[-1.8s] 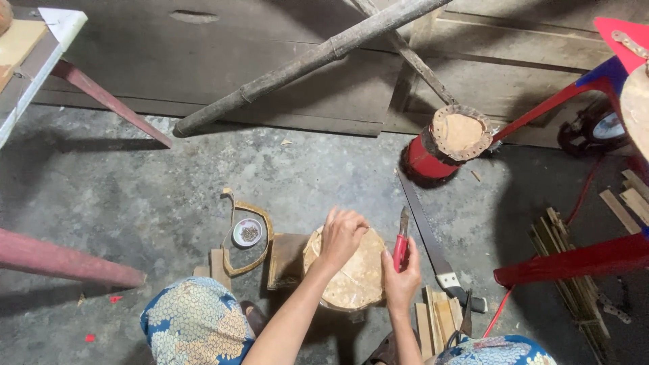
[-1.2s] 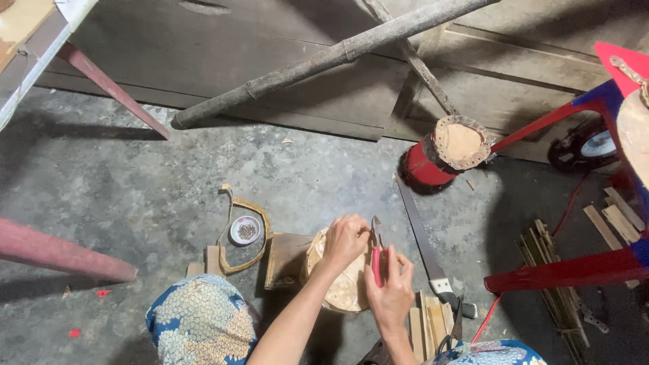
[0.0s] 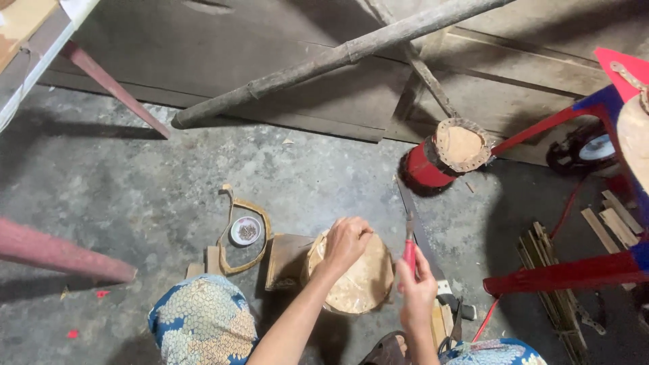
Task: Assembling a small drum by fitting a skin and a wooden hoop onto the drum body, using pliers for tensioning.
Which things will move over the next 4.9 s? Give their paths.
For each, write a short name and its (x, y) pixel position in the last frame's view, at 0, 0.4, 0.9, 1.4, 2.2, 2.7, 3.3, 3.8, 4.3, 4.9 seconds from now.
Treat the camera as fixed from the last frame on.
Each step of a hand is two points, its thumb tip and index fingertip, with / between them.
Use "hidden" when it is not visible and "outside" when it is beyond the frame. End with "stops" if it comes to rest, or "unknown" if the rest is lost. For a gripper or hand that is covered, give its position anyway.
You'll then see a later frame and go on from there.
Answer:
small drum with tan skin head: (351, 271) (351, 272) (355, 254) (353, 252) (346, 241) (333, 252) stops
red-handled pliers: (410, 243) (413, 241) (410, 246) (411, 241) (401, 256) (383, 281) (378, 278) (385, 285) stops
left hand: (367, 231)/(369, 237) (320, 250)/(302, 235) (329, 227)/(322, 221) (318, 226)/(314, 221) (324, 200)/(318, 208) (319, 215)/(315, 201) (369, 278)/(371, 259) (368, 276)/(372, 266) (372, 269)/(372, 270) (372, 263)/(371, 265)
right hand: (398, 264)/(415, 247) (409, 249)/(404, 240) (404, 253)/(405, 242) (402, 248)/(404, 237) (388, 253)/(393, 253) (368, 288)/(372, 277) (365, 286)/(369, 279) (373, 298)/(386, 283) (381, 315)/(395, 287) (380, 314)/(396, 289)

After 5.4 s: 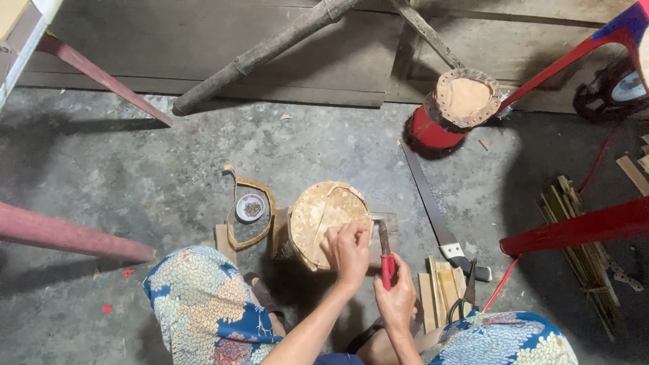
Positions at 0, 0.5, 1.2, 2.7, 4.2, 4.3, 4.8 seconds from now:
red-handled pliers: (386, 257) (390, 256) (387, 256) (398, 256) (390, 258) (407, 267) (382, 255)
right hand: (379, 281)/(394, 255) (381, 279)/(397, 256) (378, 279)/(392, 255) (392, 276)/(408, 239) (385, 283)/(404, 245) (389, 283)/(413, 249) (385, 285)/(393, 243)

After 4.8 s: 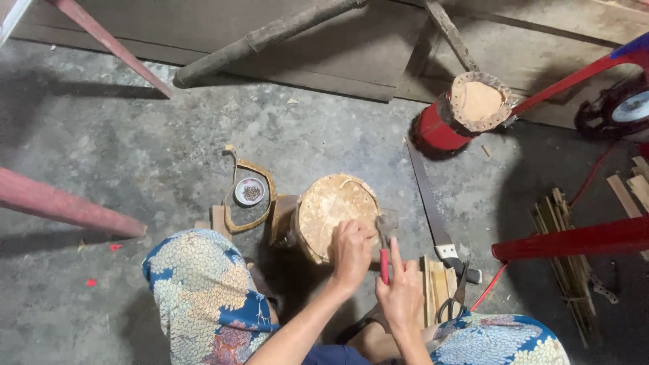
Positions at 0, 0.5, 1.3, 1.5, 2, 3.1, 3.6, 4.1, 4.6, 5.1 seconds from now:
red-handled pliers: (386, 249) (388, 256) (389, 256) (399, 257) (388, 258) (398, 257) (388, 253) (415, 258) (388, 251) (414, 256)
right hand: (386, 279)/(398, 239) (378, 277)/(399, 247) (383, 280)/(395, 247) (384, 278)/(400, 247) (384, 280)/(391, 243) (389, 285)/(405, 250) (387, 279)/(396, 241) (396, 279)/(415, 246) (387, 278)/(395, 241) (398, 277)/(416, 243)

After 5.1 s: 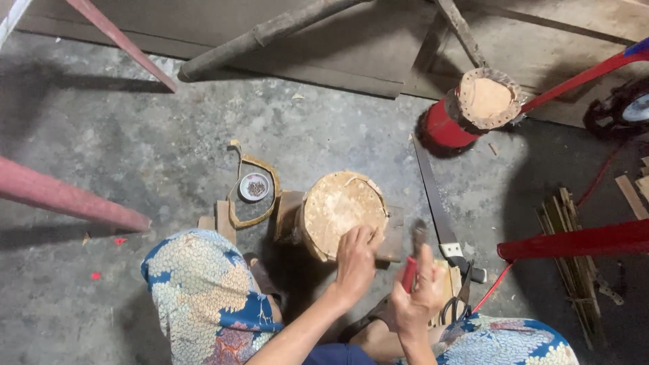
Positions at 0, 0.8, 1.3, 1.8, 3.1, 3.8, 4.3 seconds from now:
red-handled pliers: (416, 257) (411, 244) (400, 252) (403, 251) (401, 239) (414, 256) (407, 252)
left hand: (375, 247)/(381, 234) (373, 245)/(380, 230) (379, 256)/(379, 230) (382, 227)/(381, 227) (366, 243)/(373, 221) (382, 233)/(389, 230) (379, 232)/(386, 225)
right hand: (399, 277)/(418, 243) (402, 266)/(420, 235) (386, 270)/(407, 244) (387, 269)/(411, 244) (396, 260)/(407, 229) (394, 275)/(422, 248) (392, 273)/(415, 245)

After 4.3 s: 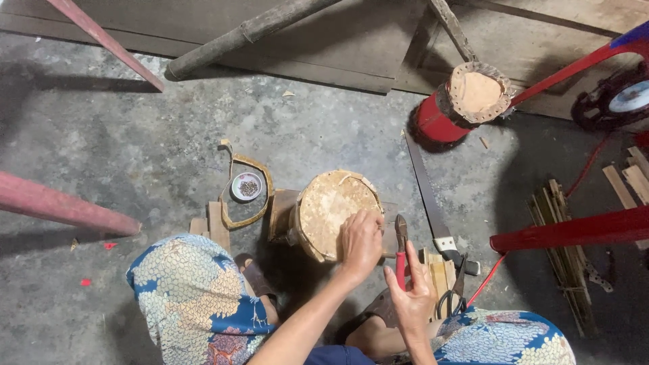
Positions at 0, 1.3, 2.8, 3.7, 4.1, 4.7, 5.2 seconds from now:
red-handled pliers: (402, 250) (428, 250) (413, 246) (392, 243) (396, 239) (403, 251) (393, 241)
left hand: (374, 231)/(380, 223) (332, 203)/(336, 192) (381, 231)/(381, 225) (368, 249)/(370, 229) (367, 248)/(369, 231) stops
right hand: (387, 271)/(410, 243) (405, 267)/(436, 243) (394, 264)/(419, 240) (379, 264)/(401, 235) (393, 267)/(404, 233) (399, 262)/(410, 234) (396, 264)/(398, 234)

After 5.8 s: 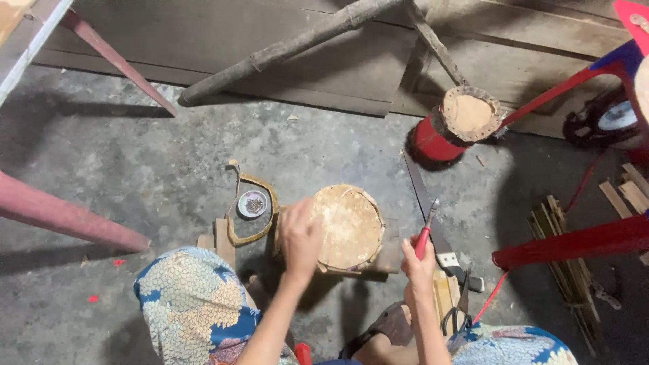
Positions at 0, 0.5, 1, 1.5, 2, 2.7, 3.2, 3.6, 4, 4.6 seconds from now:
red-handled pliers: (425, 231) (405, 211) (413, 212) (417, 253) (421, 275) (409, 277) (408, 275) stops
curved yellowish hoop strip: (274, 201) (274, 201) (274, 201) (274, 201) (274, 201) (276, 202) (277, 193) (244, 169) (298, 144) (347, 231)
left hand: (314, 221)/(317, 212) (309, 211)/(312, 198) (309, 209)/(317, 197) (276, 203)/(297, 189) (261, 213)/(255, 204) (245, 235)/(230, 223) (233, 210)/(231, 210) (235, 157)/(234, 152) (302, 161)/(310, 139) (361, 217)/(377, 201)
right hand: (406, 243)/(410, 237) (384, 231)/(388, 222) (395, 228)/(395, 223) (401, 260)/(420, 267) (405, 279)/(424, 290) (396, 291)/(416, 293) (399, 282)/(413, 288) (414, 275)/(433, 273) (443, 212)/(457, 196) (377, 226)/(405, 170)

